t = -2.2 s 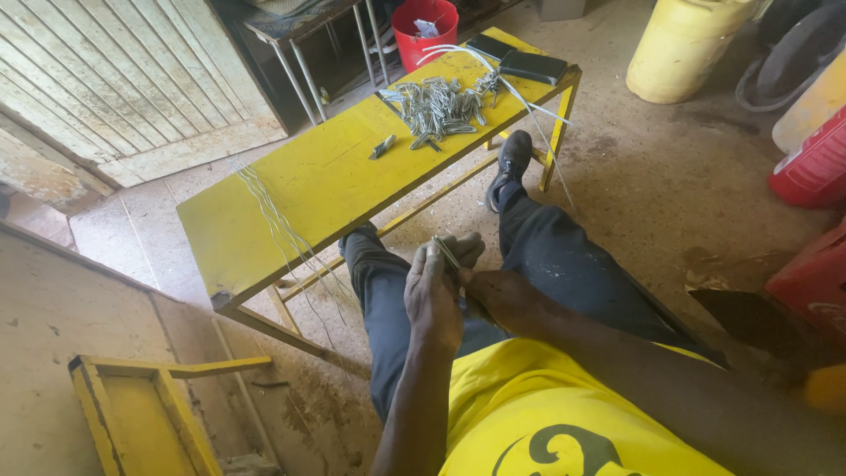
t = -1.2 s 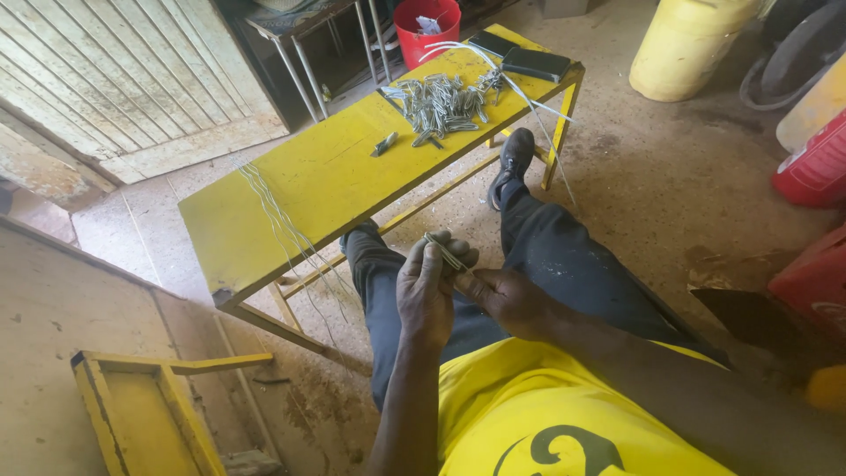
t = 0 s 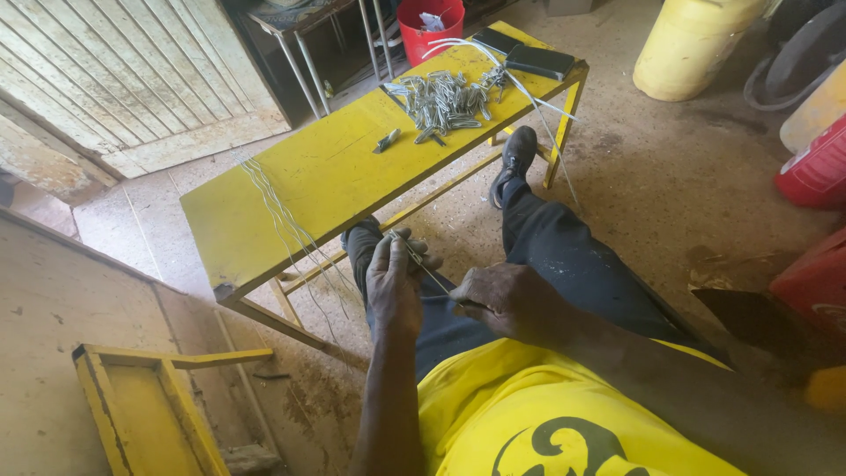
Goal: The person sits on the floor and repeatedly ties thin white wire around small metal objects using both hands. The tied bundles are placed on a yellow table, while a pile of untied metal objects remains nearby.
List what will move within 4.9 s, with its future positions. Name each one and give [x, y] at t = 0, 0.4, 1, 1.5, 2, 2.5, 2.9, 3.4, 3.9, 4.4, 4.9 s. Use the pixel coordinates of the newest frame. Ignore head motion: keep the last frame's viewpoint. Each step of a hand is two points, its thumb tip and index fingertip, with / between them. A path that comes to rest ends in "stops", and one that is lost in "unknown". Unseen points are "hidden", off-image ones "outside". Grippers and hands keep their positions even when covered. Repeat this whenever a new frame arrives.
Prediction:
thin white wire: [415, 258] [429, 260] [481, 257] [495, 264] [497, 259] [511, 268] [487, 258] [494, 260] [494, 264] [498, 255] [504, 264]
left hand: [396, 242]/[405, 231] [417, 241]/[427, 231] [473, 263]/[494, 243] [503, 275]/[509, 278] [495, 276]/[495, 273] [505, 283]/[511, 272] [495, 268]/[487, 248] [489, 267]/[495, 273] [498, 277]/[490, 271] [491, 270]/[495, 241] [495, 272]/[505, 267]
right hand: [455, 305]/[459, 303] [455, 305]/[459, 295] [489, 247]/[490, 244] [492, 247]/[496, 249] [503, 236]/[506, 266] [496, 251]/[513, 276] [500, 233]/[504, 256] [503, 242]/[506, 260] [504, 246]/[504, 259] [514, 243]/[510, 257] [517, 247]/[500, 257]

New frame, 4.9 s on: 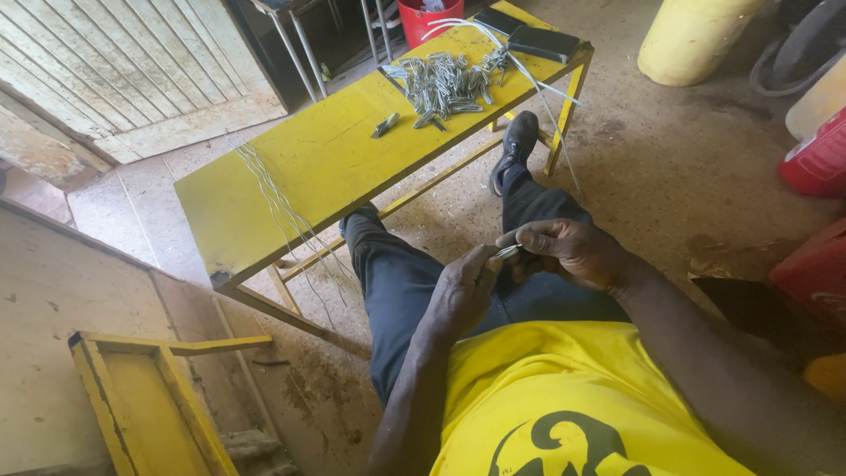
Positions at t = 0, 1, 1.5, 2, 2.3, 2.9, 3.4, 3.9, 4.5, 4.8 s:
thin white wire: [505, 253] [502, 269] [495, 261] [499, 263] [500, 262] [486, 260] [444, 210] [409, 143] [409, 133] [409, 133]
thin white wire: hidden hidden hidden hidden hidden hidden hidden [273, 219] [286, 228] [248, 224]
left hand: [495, 260]/[505, 255] [505, 271]/[507, 270] [498, 265]/[502, 267] [497, 274]/[499, 270] [494, 275]/[492, 268] [474, 255]/[472, 251] [379, 253]/[386, 252] [304, 288]/[288, 284] [318, 299]/[330, 295] [297, 287]/[304, 280]
right hand: [518, 235]/[500, 245] [498, 274]/[501, 269] [499, 246]/[497, 261] [504, 261]/[495, 258] [501, 259]/[497, 262] [483, 272]/[490, 274] [448, 217]/[451, 228] [415, 152]/[416, 155] [437, 211]/[434, 214] [451, 215]/[446, 217]

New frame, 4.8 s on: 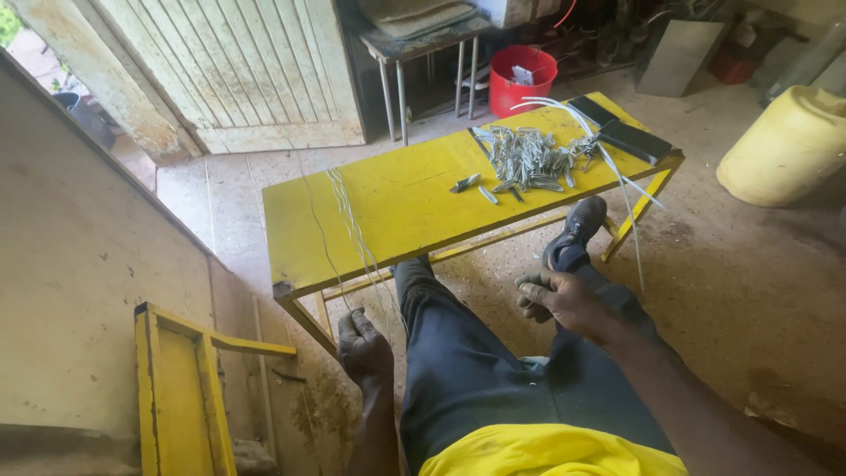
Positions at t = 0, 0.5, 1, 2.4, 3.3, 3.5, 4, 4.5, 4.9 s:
thin white wire: [325, 245] [691, 324] [658, 356] [610, 376] [565, 336] [562, 336] [567, 334] [563, 334] [568, 325]
left hand: [354, 316]/[359, 310] [544, 332]/[542, 325] [521, 316]/[521, 290] [507, 304]/[524, 289] [533, 323]/[546, 304] [535, 320]/[547, 305] [552, 332]/[560, 318] [584, 335]/[577, 347] [578, 342]/[576, 345]
right hand: [523, 288]/[514, 287] [542, 320]/[548, 312] [595, 325]/[588, 322] [553, 338]/[540, 348] [574, 336]/[563, 337] [570, 338]/[561, 338] [564, 330]/[556, 334] [571, 329]/[595, 355] [588, 312]/[603, 360]

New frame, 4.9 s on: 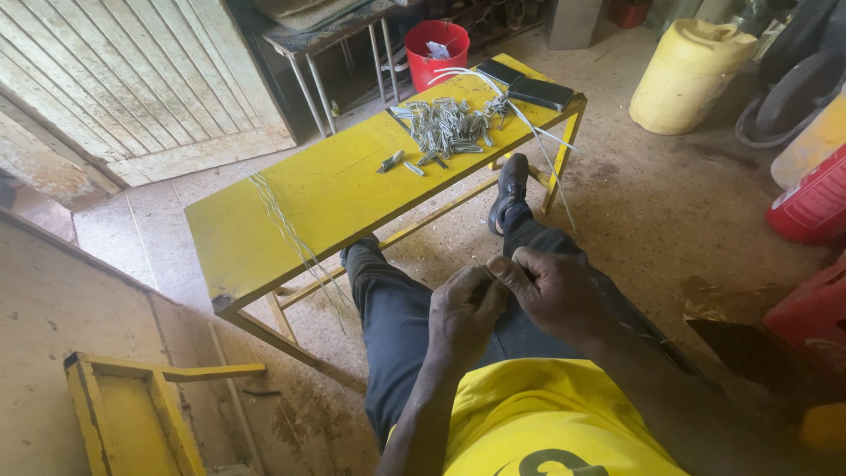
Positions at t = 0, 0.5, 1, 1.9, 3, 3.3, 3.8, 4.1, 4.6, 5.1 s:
thin white wire: [489, 268] [495, 262] [490, 287] [470, 291] [472, 281] [479, 278] [515, 279] [514, 280] [495, 267] [449, 278]
left hand: [500, 281]/[500, 285] [514, 282]/[514, 286] [467, 278]/[491, 266] [428, 267]/[453, 270] [446, 268]/[458, 257] [434, 263]/[445, 254] [477, 281]/[481, 262] [485, 297]/[489, 288] [469, 280]/[470, 289] [414, 268]/[429, 258]
right hand: [499, 250]/[523, 292] [505, 242]/[526, 293] [505, 265]/[510, 300] [486, 280]/[482, 304] [487, 274]/[487, 301] [487, 268]/[488, 288] [507, 273]/[517, 264] [507, 274]/[518, 275] [493, 271]/[503, 264] [475, 292]/[471, 297]

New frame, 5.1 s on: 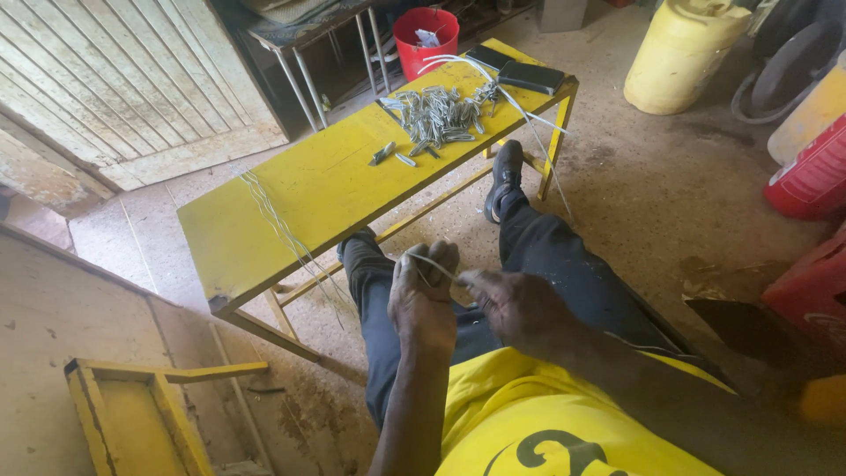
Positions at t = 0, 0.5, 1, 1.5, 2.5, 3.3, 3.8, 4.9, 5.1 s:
thin white wire: [443, 270] [456, 263] [457, 277] [462, 271] [476, 265] [467, 269] [467, 264] [466, 254] [447, 258]
left hand: [407, 261]/[422, 250] [412, 263]/[436, 233] [415, 267]/[441, 253] [423, 266]/[446, 248] [424, 252]/[453, 248] [429, 253]/[456, 259] [406, 251]/[441, 244] [442, 255]/[457, 246] [423, 256]/[435, 243]
right hand: [468, 283]/[465, 288] [486, 268]/[470, 287] [487, 287]/[480, 312] [495, 279]/[485, 298] [487, 264]/[494, 265] [479, 272]/[480, 271] [491, 264]/[498, 263] [495, 258]/[490, 251] [474, 275]/[469, 271]

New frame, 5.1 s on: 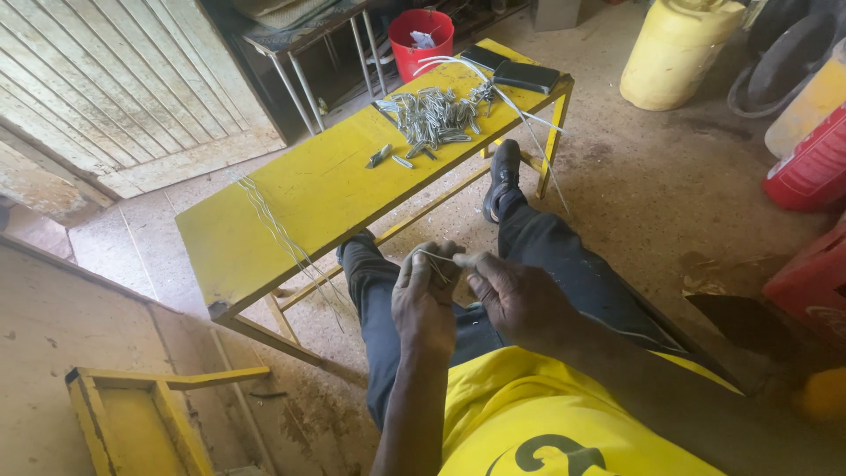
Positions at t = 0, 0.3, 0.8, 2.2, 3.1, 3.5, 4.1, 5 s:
thin white wire: [443, 259] [445, 265] [443, 263] [479, 273] [477, 255] [425, 283] [441, 276] [444, 285]
left hand: [420, 258]/[431, 244] [411, 257]/[425, 244] [402, 250]/[431, 236] [465, 271]/[473, 262] [438, 255]/[465, 260] [388, 265]/[399, 258] [412, 270]/[444, 243] [412, 262]/[433, 252]
right hand: [470, 275]/[466, 271] [478, 275]/[471, 281] [471, 283]/[463, 299] [484, 270]/[490, 274] [497, 240]/[518, 257] [449, 312]/[483, 336] [487, 277]/[512, 321] [467, 297]/[492, 333]

